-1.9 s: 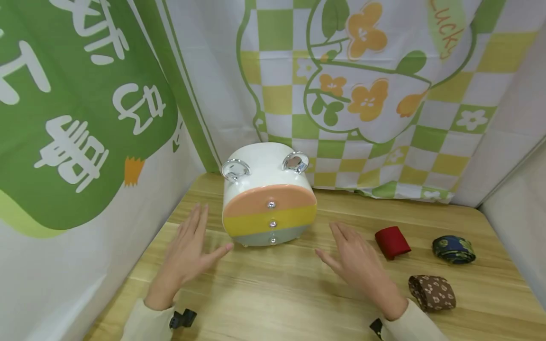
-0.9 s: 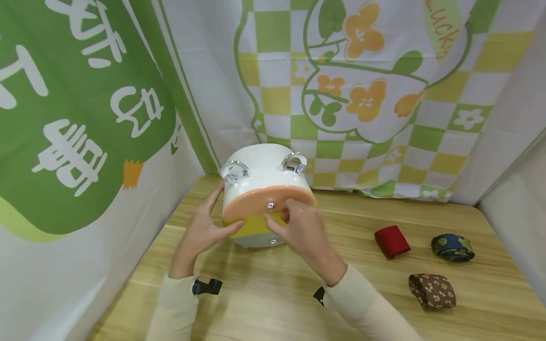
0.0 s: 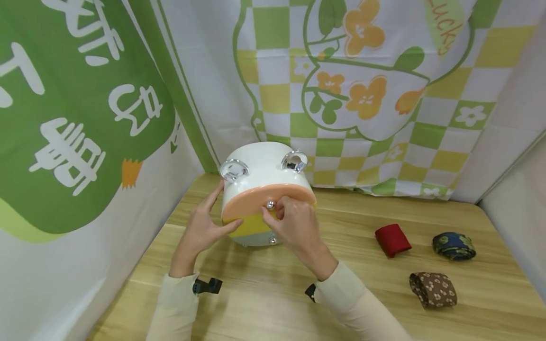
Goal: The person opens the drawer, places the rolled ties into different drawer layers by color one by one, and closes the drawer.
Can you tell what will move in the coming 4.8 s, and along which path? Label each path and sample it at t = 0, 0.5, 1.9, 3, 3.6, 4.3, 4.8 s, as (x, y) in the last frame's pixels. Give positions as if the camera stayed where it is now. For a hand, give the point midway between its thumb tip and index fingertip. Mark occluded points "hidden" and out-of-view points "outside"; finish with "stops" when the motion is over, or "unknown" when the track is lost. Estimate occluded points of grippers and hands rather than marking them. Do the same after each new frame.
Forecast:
orange drawer: (266, 199) (266, 198) (268, 208) (272, 216) (272, 220) (273, 222) (274, 225)
right hand: (265, 212) (265, 212) (266, 223) (269, 236) (270, 241) (273, 246) (274, 250)

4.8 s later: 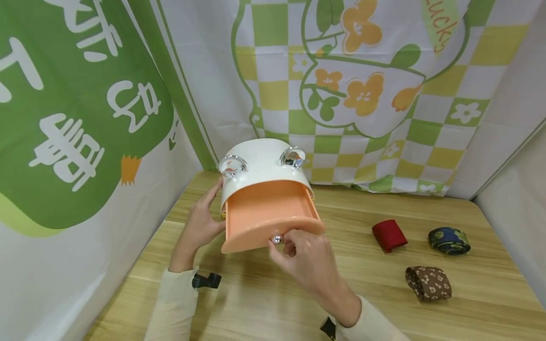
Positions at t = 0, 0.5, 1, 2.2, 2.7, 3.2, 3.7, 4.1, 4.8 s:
right hand: (272, 245) (272, 249) (276, 253) (326, 254) (341, 248) (362, 238) (376, 230) (376, 231) (378, 233)

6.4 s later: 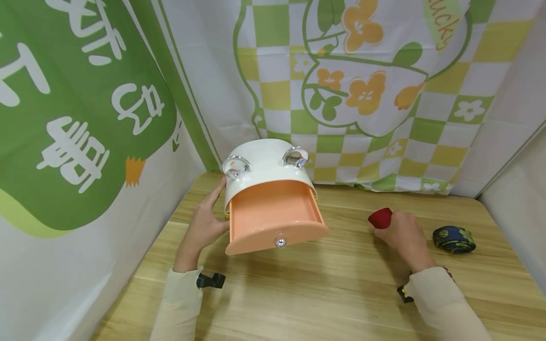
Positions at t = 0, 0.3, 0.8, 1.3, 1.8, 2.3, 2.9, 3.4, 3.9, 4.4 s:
red rolled tie: (381, 219) (378, 213) (376, 201) (371, 190) (353, 183) (329, 185) (299, 192) (280, 200) (273, 206) (269, 209)
right hand: (372, 228) (371, 224) (369, 210) (363, 201) (344, 195) (319, 194) (292, 203) (274, 207) (266, 211) (262, 214)

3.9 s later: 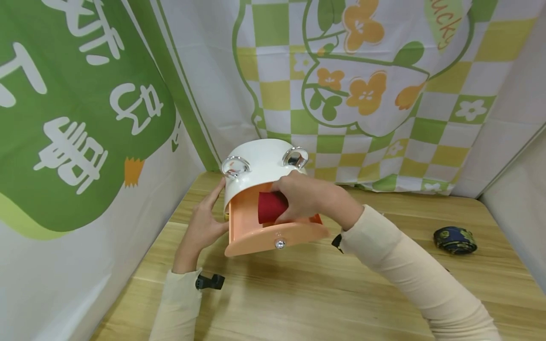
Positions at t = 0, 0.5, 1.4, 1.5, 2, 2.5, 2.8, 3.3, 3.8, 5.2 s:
right hand: (266, 212) (262, 215) (269, 215) (270, 213) (274, 202) (286, 220) (284, 235) (279, 251) (276, 252) (274, 242)

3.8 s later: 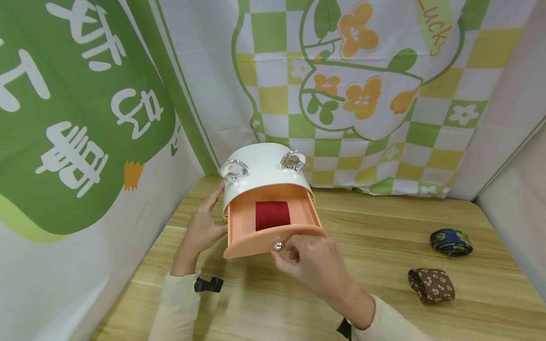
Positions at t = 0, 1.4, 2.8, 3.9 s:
orange drawer: (273, 233) (271, 225) (268, 206) (267, 200)
right hand: (274, 254) (273, 244) (270, 222) (266, 209)

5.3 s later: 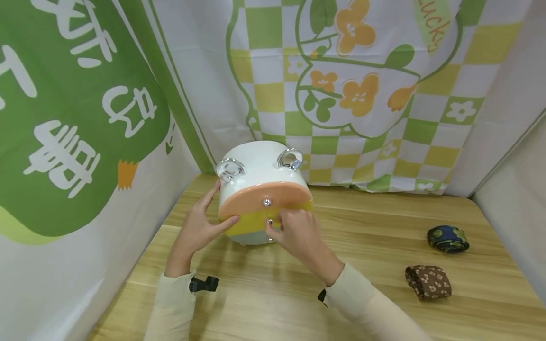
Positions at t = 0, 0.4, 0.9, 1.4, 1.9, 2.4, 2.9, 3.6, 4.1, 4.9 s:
yellow drawer: (258, 222) (258, 222) (261, 220) (260, 220) (263, 222) (267, 227) (270, 233) (271, 238) (272, 242) (273, 243)
right hand: (270, 226) (269, 230) (265, 227) (264, 226) (266, 228) (268, 239) (269, 250) (272, 263) (273, 272) (289, 279)

